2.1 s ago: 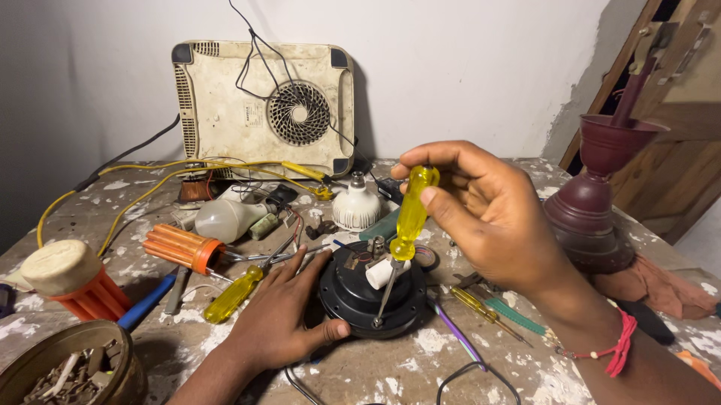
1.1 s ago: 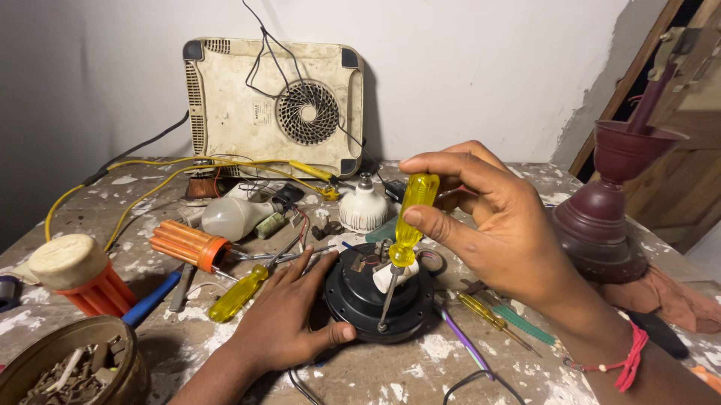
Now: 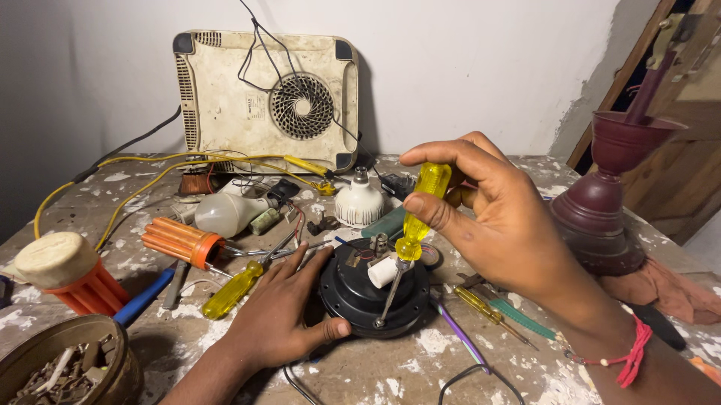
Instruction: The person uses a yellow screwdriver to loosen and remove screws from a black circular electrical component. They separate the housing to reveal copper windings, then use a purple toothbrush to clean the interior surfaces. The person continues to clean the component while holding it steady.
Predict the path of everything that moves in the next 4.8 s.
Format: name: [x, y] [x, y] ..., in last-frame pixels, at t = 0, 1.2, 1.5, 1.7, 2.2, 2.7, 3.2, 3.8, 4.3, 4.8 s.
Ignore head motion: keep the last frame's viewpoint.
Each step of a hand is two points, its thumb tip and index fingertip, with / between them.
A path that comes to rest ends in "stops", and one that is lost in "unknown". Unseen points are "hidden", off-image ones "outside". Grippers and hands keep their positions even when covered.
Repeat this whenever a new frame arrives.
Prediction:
yellow-handled screwdriver: [415, 233] [413, 232] [433, 217] [492, 207] [529, 276] [462, 287] [449, 300] hidden hidden [457, 307]
small metal screw: [379, 323] [379, 323] [379, 323] [379, 323] [379, 323] [379, 323] [379, 323] [375, 320] [393, 305] [480, 216]
left hand: [352, 329]/[322, 246] [351, 328]/[321, 246] [346, 330]/[318, 249] [347, 332]/[319, 250] [352, 332]/[327, 247] [351, 332]/[327, 246] [347, 332]/[318, 251] [345, 333]/[318, 252] [346, 331]/[318, 249] [315, 301]/[315, 260]
right hand: [410, 206]/[402, 161] [426, 200]/[407, 153] [448, 191]/[436, 146] [533, 192]/[541, 146] [559, 301]/[589, 293] [476, 309]/[499, 307] [453, 326]/[460, 302] [371, 334]/[373, 315] [397, 305]/[388, 295] [486, 225]/[483, 213]

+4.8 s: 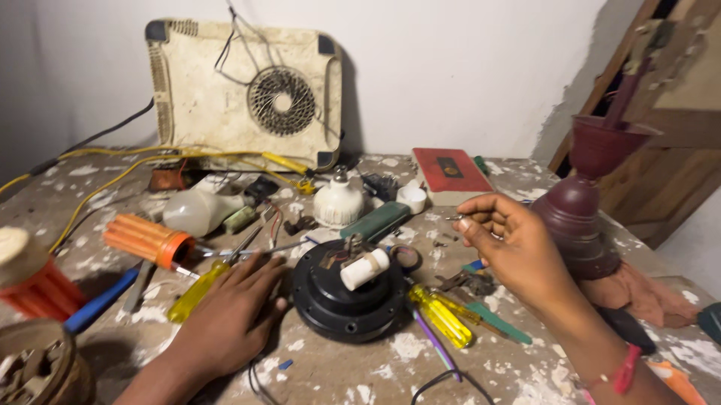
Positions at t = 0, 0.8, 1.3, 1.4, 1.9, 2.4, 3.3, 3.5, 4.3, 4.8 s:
black round motor cover: hidden hidden hidden hidden hidden hidden hidden hidden [313, 315] [323, 299]
small metal screw: [456, 218] [444, 242] [445, 244] [444, 244] [443, 245] hidden hidden hidden hidden hidden
left hand: [283, 305]/[285, 262] [276, 303]/[289, 254] [290, 297]/[294, 257] [293, 298]/[297, 258] [286, 296]/[293, 262] [284, 299]/[293, 266] [308, 345]/[289, 250] [305, 344]/[287, 250] [285, 315]/[268, 247] [299, 274]/[293, 240]
right hand: [460, 228]/[458, 217] [467, 249]/[460, 240] [468, 251]/[459, 244] [468, 252]/[459, 244] [463, 252]/[458, 243] [460, 234]/[456, 219] [353, 318]/[363, 244] [349, 318]/[360, 245] [349, 301]/[359, 254] [352, 278]/[361, 243]

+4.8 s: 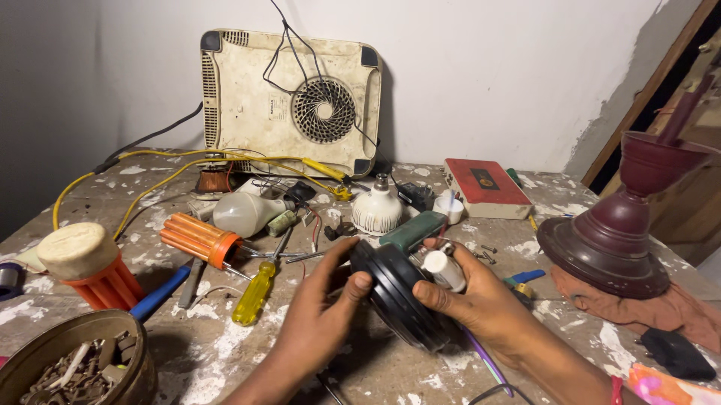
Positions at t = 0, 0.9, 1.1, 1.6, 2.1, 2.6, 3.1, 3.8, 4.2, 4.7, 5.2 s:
black motor body with copper windings: [408, 292] [401, 286] [403, 292] [398, 298] [394, 289] [383, 294] [379, 296] [389, 293] [397, 296] stops
black round motor cover: [386, 304] [368, 289] [371, 297] [367, 299] [363, 286] [349, 280] [344, 283] [353, 285] [358, 284] [361, 280] [357, 277]
left hand: [366, 277]/[353, 244] [405, 347]/[353, 226] [407, 360]/[359, 226] [398, 366]/[362, 224] [387, 337]/[358, 216] [375, 328]/[350, 221] [375, 329]/[347, 222] [379, 321]/[349, 223] [380, 330]/[358, 221] [382, 321]/[367, 221] [377, 316]/[368, 226]
right hand: [422, 284]/[420, 250] [415, 295]/[415, 265] [419, 293]/[416, 267] [415, 326]/[385, 248] [413, 302]/[392, 245] [435, 234]/[398, 242] [430, 253]/[399, 260] [400, 319]/[364, 238] [405, 342]/[385, 253] [405, 348]/[395, 252] [397, 343]/[391, 254]

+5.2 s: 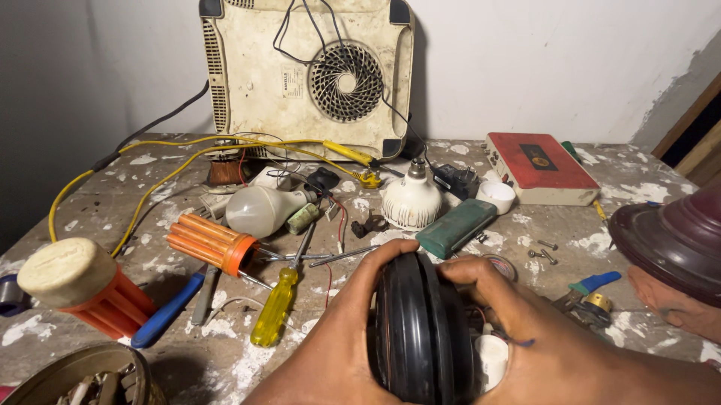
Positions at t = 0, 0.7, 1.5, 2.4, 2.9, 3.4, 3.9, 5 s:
black motor body with copper windings: [446, 326] [439, 324] [435, 327] [460, 330] [467, 340] [481, 363] [475, 379] [467, 357]
black round motor cover: [402, 328] [393, 322] [389, 325] [329, 289] [333, 308] [342, 312] [346, 321] [336, 304]
left hand: [437, 403]/[412, 247] [421, 404]/[401, 241] outside/[386, 248] [300, 299]/[310, 205] [259, 278]/[334, 242] [420, 392]/[297, 225] [414, 391]/[311, 236] [353, 396]/[294, 255]
right hand: outside/[440, 277] outside/[433, 277] outside/[428, 272] outside/[473, 278] outside/[498, 259] outside/[492, 338] outside/[489, 361] outside/[481, 348]

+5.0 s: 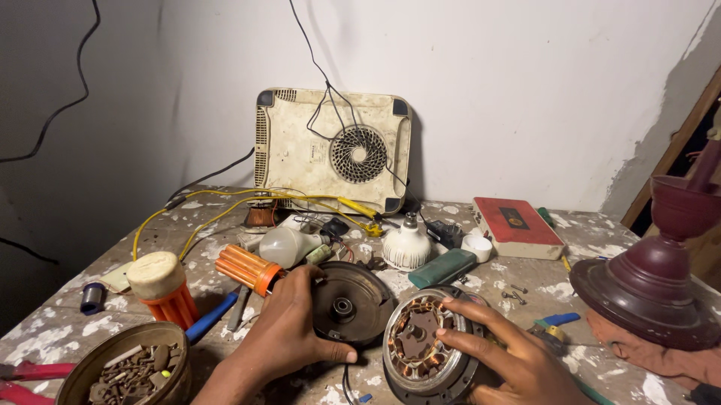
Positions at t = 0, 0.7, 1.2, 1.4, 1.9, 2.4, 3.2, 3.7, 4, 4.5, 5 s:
black motor body with copper windings: [435, 344] [432, 341] [432, 342] [431, 343] [421, 344] [422, 345] [476, 372] [445, 359] [444, 358] [436, 349] [430, 343]
black round motor cover: [344, 305] [334, 291] stops
left hand: [353, 363]/[318, 266] [405, 294]/[409, 278] [401, 303]/[408, 288] [398, 299]/[401, 285] [381, 316]/[380, 295] [381, 318]/[387, 306] [422, 374]/[425, 335] [401, 349]/[398, 324] [394, 344]/[392, 323] [394, 328]/[395, 314] [404, 299]/[409, 298]
right hand: [475, 384]/[443, 333] [459, 338]/[471, 292] [464, 327]/[465, 316] [472, 329]/[464, 318] [466, 317]/[459, 303] [466, 310]/[452, 296] [488, 338]/[477, 323] [479, 311]/[463, 302] [475, 311]/[460, 300] [480, 319]/[460, 300] [473, 315]/[457, 295]

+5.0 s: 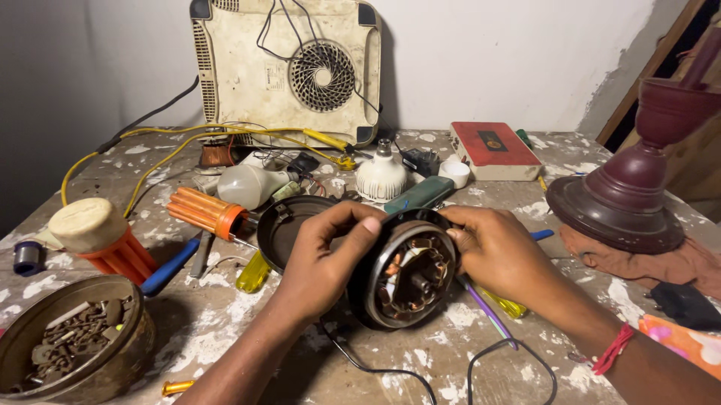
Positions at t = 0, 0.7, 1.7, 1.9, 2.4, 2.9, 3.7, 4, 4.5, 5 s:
black motor body with copper windings: [406, 270] [417, 265] [409, 262] [402, 259] [394, 253] [399, 255] [404, 259] [402, 262] [394, 265] [393, 263]
purple toothbrush: [488, 312] [510, 313] [471, 176] [447, 199] [422, 205] [415, 204] [425, 204] [419, 206] [426, 208] [441, 206]
left hand: [374, 226]/[381, 225] [386, 226]/[386, 219] [385, 242]/[373, 218] [383, 238]/[373, 215] [376, 236]/[361, 209] [378, 236]/[368, 213] [383, 238]/[373, 215] [385, 236]/[378, 212] [369, 243]/[373, 212] [368, 240]/[368, 213]
right hand: [451, 238]/[433, 218] [492, 295]/[501, 285] [491, 204]/[479, 189] [470, 206]/[459, 198] [440, 194]/[436, 195] [439, 196]/[432, 200] [442, 198]/[449, 197] [438, 198]/[447, 195] [444, 203]/[453, 199] [453, 199]/[469, 199]

